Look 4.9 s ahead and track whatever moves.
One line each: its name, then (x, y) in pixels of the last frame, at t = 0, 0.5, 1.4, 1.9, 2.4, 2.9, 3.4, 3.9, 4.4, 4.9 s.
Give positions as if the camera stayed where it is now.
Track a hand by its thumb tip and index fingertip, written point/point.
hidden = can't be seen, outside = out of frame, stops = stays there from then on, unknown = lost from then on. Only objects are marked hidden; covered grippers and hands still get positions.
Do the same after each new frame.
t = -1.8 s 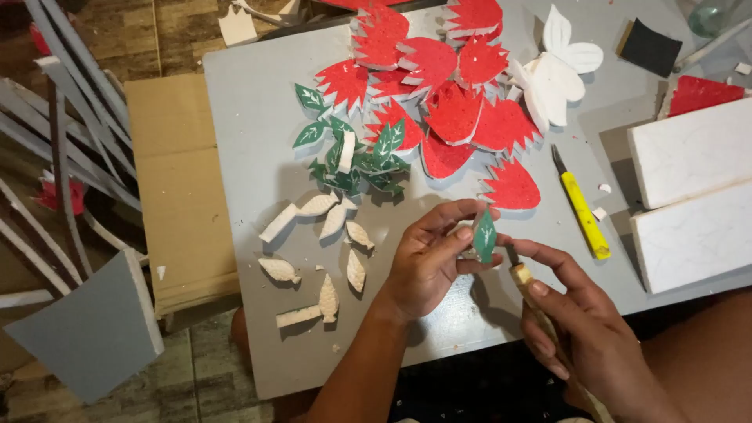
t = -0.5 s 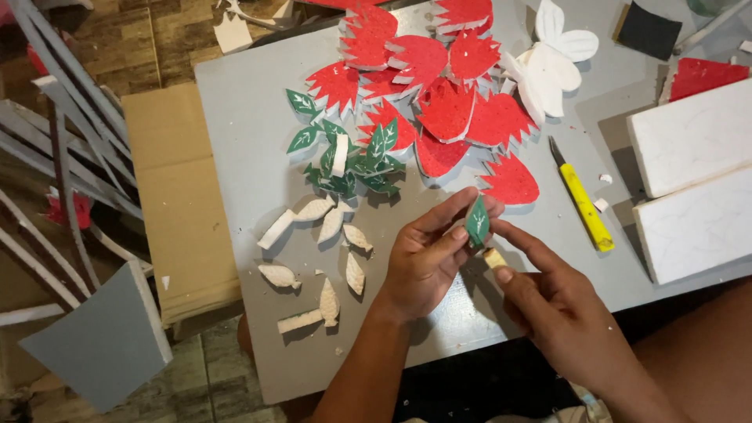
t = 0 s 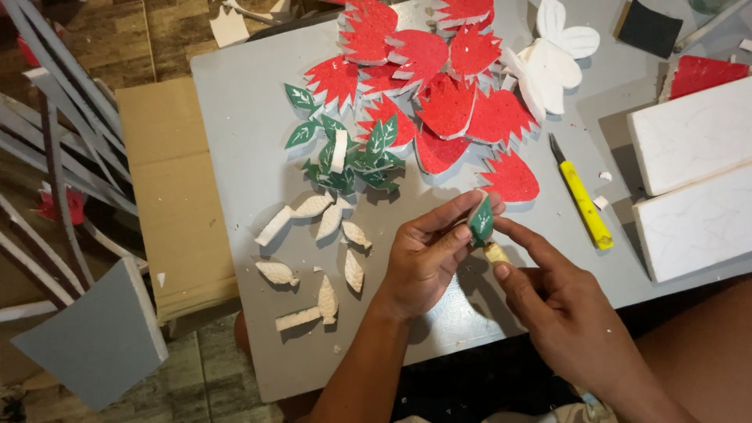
wooden-handled carving knife: (535, 311) (535, 311) (541, 317) (540, 319) (544, 319) (533, 328) (531, 323) (532, 325) (533, 327) (536, 332)
left hand: (470, 232)/(478, 193) (471, 233)/(479, 195) (476, 239)/(487, 201) (476, 241)/(484, 205) (475, 241)/(484, 204) (462, 236)/(459, 185) (462, 239)/(463, 188) (465, 242)/(464, 194) (466, 244)/(466, 195) (467, 248)/(467, 199)
right hand: (499, 269)/(484, 217) (500, 269)/(486, 218) (507, 272)/(487, 225) (507, 277)/(487, 224) (510, 277)/(491, 226) (514, 267)/(481, 232) (515, 266)/(485, 234) (512, 267)/(483, 235) (516, 273)/(485, 237) (514, 278)/(482, 237)

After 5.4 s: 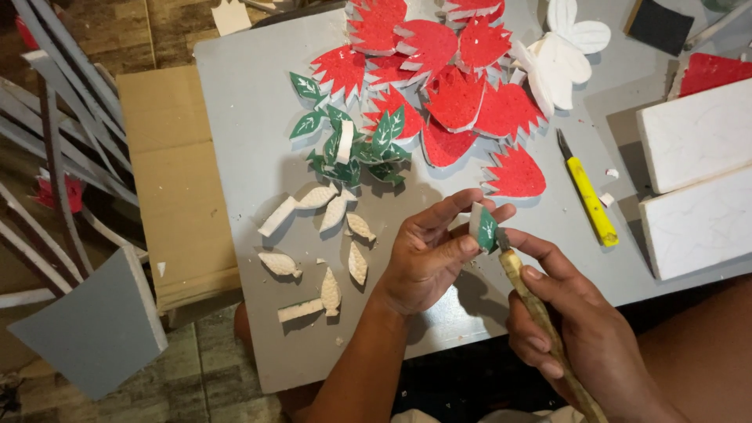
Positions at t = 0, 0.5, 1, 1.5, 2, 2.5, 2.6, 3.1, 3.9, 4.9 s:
wooden-handled carving knife: (545, 324) (545, 323) (543, 325) (540, 326) (539, 327) (529, 330) (538, 325) (569, 334) (567, 334) (566, 339)
green foam leaf with white veins: (484, 228) (486, 230) (485, 230) (486, 231) (486, 232) (482, 222) (485, 227) (500, 240) stops
left hand: (475, 245)/(478, 195) (476, 244)/(480, 197) (476, 245)/(482, 197) (477, 245)/(481, 201) (480, 246)/(481, 204) (471, 238)/(479, 185) (472, 238)/(482, 187) (485, 245)/(505, 213) stops
right hand: (527, 270)/(499, 234) (527, 269)/(498, 235) (525, 271)/(496, 237) (524, 272)/(498, 232) (521, 272)/(497, 232) (513, 298)/(486, 244) (527, 289)/(507, 236) (539, 273)/(502, 250) (533, 273)/(499, 250) (538, 283)/(502, 245)

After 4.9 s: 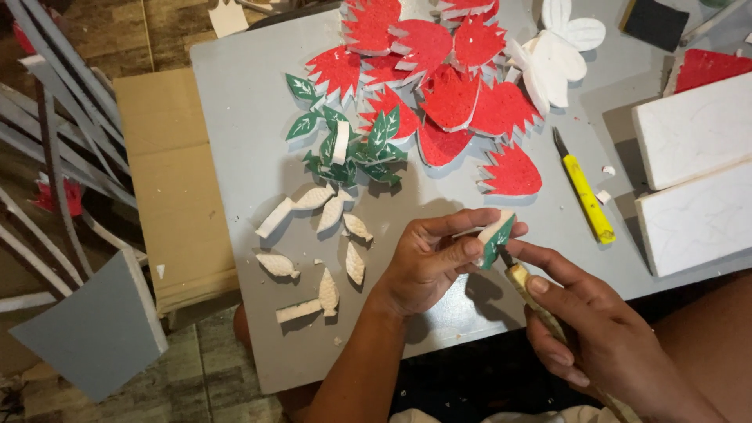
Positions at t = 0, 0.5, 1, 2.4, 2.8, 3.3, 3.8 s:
wooden-handled carving knife: (563, 337) (559, 334) (560, 327) (561, 316) (556, 294) (552, 290) (549, 283)
green foam leaf with white veins: (496, 240) (497, 241) (487, 228) (482, 220) (473, 223) (463, 219) (455, 208)
left hand: (481, 247)/(499, 215) (482, 248)/(502, 217) (473, 237)/(483, 197) (489, 243)/(473, 209) (473, 213)/(484, 191) (452, 202)/(471, 190) (478, 226)/(462, 176)
right hand: (534, 282)/(499, 244) (529, 276)/(495, 247) (538, 275)/(506, 240) (530, 290)/(515, 241) (523, 280)/(513, 237) stops

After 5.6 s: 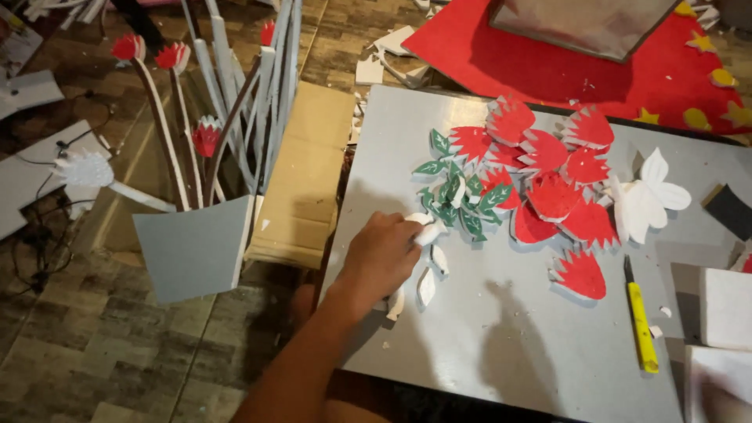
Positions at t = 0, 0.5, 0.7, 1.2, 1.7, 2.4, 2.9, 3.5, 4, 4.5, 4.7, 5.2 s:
wooden-handled carving knife: hidden hidden hidden (483, 326) (597, 329) (581, 350) (587, 362) (590, 363) (591, 361) (586, 361) (585, 363) (579, 368)
plain green foam leaf with white back: (417, 220) (420, 230) (414, 251) (388, 252) (547, 263) (558, 279) (548, 281) stops
left hand: (417, 251)/(418, 236) (416, 240)/(410, 235) (408, 248)/(406, 241) (374, 244)/(378, 252) (532, 269)/(529, 267) (550, 276)/(563, 264) (541, 271)/(558, 262) (545, 276)/(563, 267) (547, 277)/(563, 270) (547, 276)/(560, 267) stops

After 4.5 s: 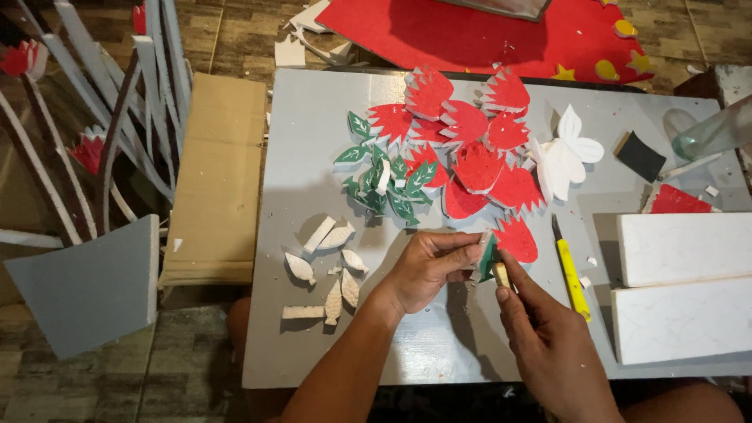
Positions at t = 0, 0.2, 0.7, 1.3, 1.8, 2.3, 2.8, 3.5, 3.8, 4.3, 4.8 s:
wooden-handled carving knife: (521, 330) (520, 331) (516, 337) (518, 342) (525, 334) (524, 334) (518, 343) (539, 342) (533, 339) (531, 332) (529, 333)
right hand: (504, 296)/(498, 257) (502, 299)/(498, 258) (500, 307)/(497, 266) (502, 315)/(492, 273) (507, 293)/(495, 248) (504, 294)/(495, 252) (499, 313)/(492, 269) (523, 308)/(509, 264) (517, 298)/(501, 251) (512, 294)/(498, 250) (508, 298)/(496, 253)

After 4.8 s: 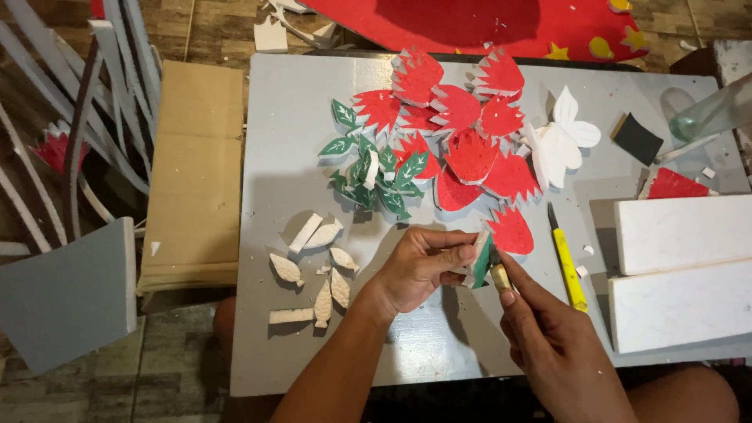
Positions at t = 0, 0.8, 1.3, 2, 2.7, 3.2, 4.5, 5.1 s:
wooden-handled carving knife: (528, 333) (537, 337) (529, 342) (541, 350) (533, 354) (549, 345) (545, 350) (529, 352)
left hand: (471, 254)/(483, 238) (472, 256)/(485, 240) (473, 257)/(484, 241) (471, 256)/(484, 241) (473, 260)/(484, 245) (469, 255)/(483, 238) (476, 243)/(500, 234) (478, 258)/(498, 232)
right hand: (506, 297)/(493, 248) (518, 301)/(501, 251) (508, 311)/(489, 264) (522, 319)/(497, 270) (512, 325)/(487, 279) (524, 326)/(519, 270) (531, 315)/(517, 274) (503, 311)/(501, 263)

